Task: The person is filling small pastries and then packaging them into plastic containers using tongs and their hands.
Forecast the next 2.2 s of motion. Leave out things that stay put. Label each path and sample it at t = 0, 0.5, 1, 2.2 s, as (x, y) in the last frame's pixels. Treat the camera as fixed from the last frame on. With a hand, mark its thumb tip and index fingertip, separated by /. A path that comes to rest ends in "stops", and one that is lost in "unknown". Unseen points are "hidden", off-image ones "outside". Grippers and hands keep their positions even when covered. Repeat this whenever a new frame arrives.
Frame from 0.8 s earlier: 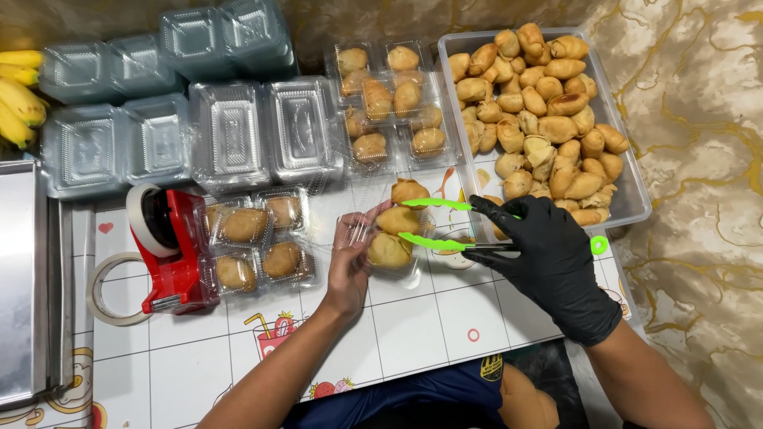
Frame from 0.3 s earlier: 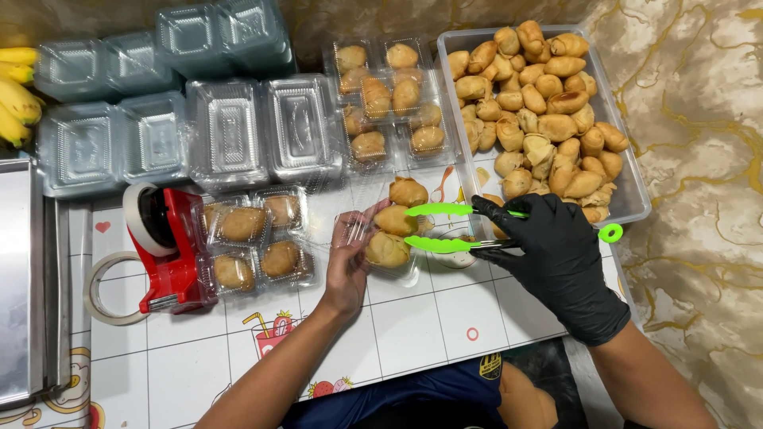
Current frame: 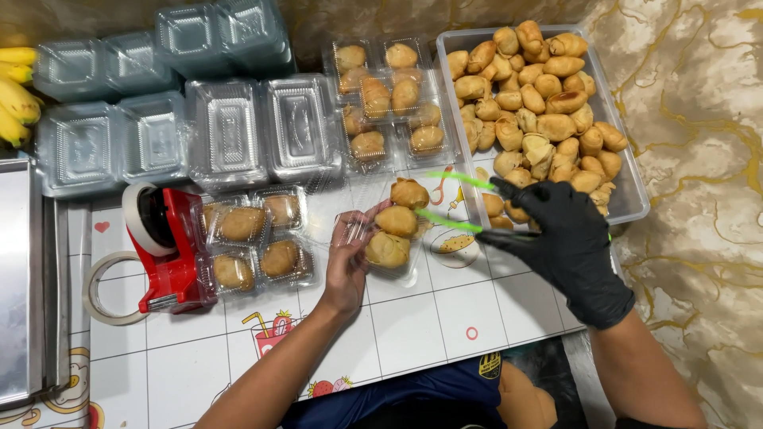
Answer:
green-tipped tongs: (508, 214) (537, 174) (544, 177) (544, 177)
clear plastic container with three pastries: (391, 231) (398, 238) (398, 245) (389, 222)
left hand: (363, 236)/(354, 201) (361, 242)/(365, 216) (360, 242)/(372, 212) (319, 230)/(338, 182)
right hand: (487, 235)/(498, 183) (509, 190)/(557, 141) (451, 194)/(463, 159) (417, 201)/(415, 191)

